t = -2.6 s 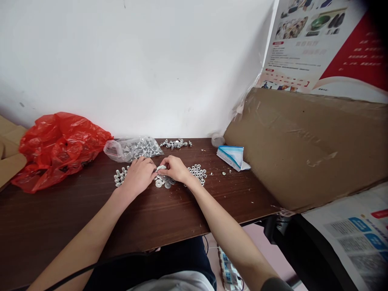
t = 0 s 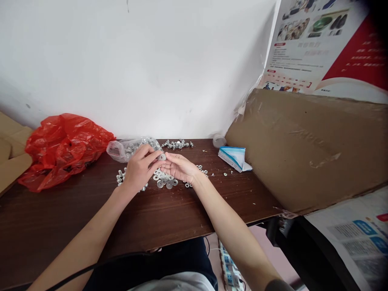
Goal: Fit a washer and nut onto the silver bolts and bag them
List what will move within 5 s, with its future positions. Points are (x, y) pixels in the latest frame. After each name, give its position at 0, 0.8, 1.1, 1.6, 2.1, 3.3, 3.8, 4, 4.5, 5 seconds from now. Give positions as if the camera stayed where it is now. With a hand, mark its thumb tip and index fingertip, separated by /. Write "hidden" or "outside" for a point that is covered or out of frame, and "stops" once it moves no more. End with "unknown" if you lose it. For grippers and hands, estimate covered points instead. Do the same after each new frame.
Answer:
right hand: (163, 155)/(162, 157) (161, 159)/(160, 158) (161, 159)/(160, 157) (155, 174)/(156, 168) (159, 176)/(157, 169) (163, 175)/(160, 177) (166, 159)/(166, 159) (162, 159)/(164, 160) stops

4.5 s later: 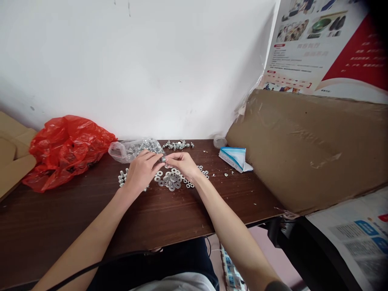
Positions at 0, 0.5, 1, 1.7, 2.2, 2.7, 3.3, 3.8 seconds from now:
silver bolt: (162, 159) (162, 158) (162, 160) (162, 159) (161, 158) (162, 159) (162, 158) (155, 155)
right hand: (163, 160)/(163, 160) (163, 157)/(163, 159) (164, 158)/(164, 159) (165, 160)/(167, 155) (163, 159)/(165, 157) (163, 157)/(163, 157) (162, 156)/(162, 159) (158, 165)/(157, 165)

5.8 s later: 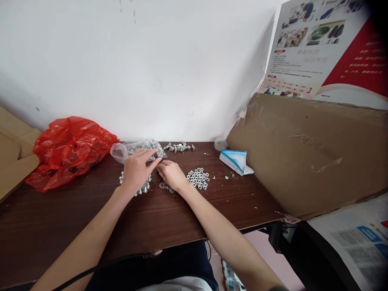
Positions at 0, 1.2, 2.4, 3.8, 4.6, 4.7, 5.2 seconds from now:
silver bolt: (155, 156) (160, 163) (165, 162) (160, 162) (164, 159) (164, 160) (175, 162)
left hand: (160, 157)/(160, 152) (162, 166)/(162, 163) (166, 165)/(167, 162) (161, 166)/(161, 160) (164, 163)/(168, 155) (166, 164)/(170, 156) (166, 166)/(172, 154)
right hand: (159, 168)/(158, 172) (163, 163)/(162, 162) (166, 156)/(168, 155) (161, 162)/(160, 158) (166, 159)/(162, 161) (165, 160)/(162, 162) (163, 163)/(161, 167)

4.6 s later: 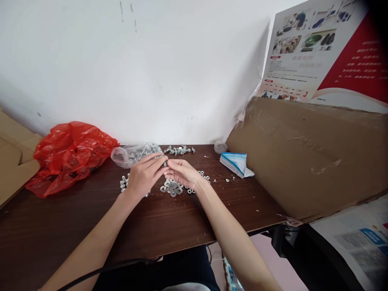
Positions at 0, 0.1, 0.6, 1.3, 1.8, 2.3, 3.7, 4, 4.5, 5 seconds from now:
silver bolt: (165, 163) (165, 164) (176, 166) (185, 167) (184, 167) (180, 169) (172, 168) (170, 168) hidden hidden
right hand: (167, 163)/(163, 165) (166, 164)/(163, 166) (165, 167)/(162, 171) (185, 169)/(185, 169) (183, 172)/(183, 167) (179, 172)/(177, 171) (172, 172)/(170, 172) (172, 172)/(170, 171) (164, 172)/(163, 172) (166, 173)/(164, 171)

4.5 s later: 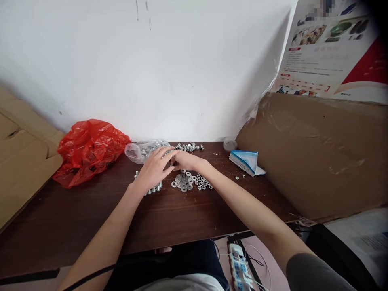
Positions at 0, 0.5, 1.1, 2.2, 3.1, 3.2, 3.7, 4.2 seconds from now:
left hand: (172, 165)/(179, 152) (172, 163)/(178, 150) (173, 166)/(177, 160) (173, 165)/(178, 159) (173, 166)/(176, 160) (173, 168)/(176, 163) (154, 157)/(163, 155) (150, 165)/(158, 164)
right hand: (174, 168)/(173, 168) (176, 168)/(174, 167) (179, 169)/(180, 168) (181, 169)/(180, 168) (182, 171)/(180, 171) (182, 171)/(180, 170) (179, 163)/(170, 165) (178, 169)/(164, 171)

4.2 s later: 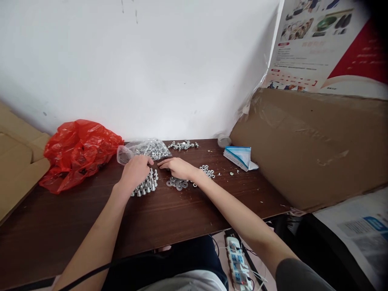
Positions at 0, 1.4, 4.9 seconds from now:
left hand: (143, 166)/(152, 164) (191, 181)/(194, 181) (187, 181)/(188, 170)
right hand: (173, 169)/(159, 171) (194, 182)/(194, 181) unknown

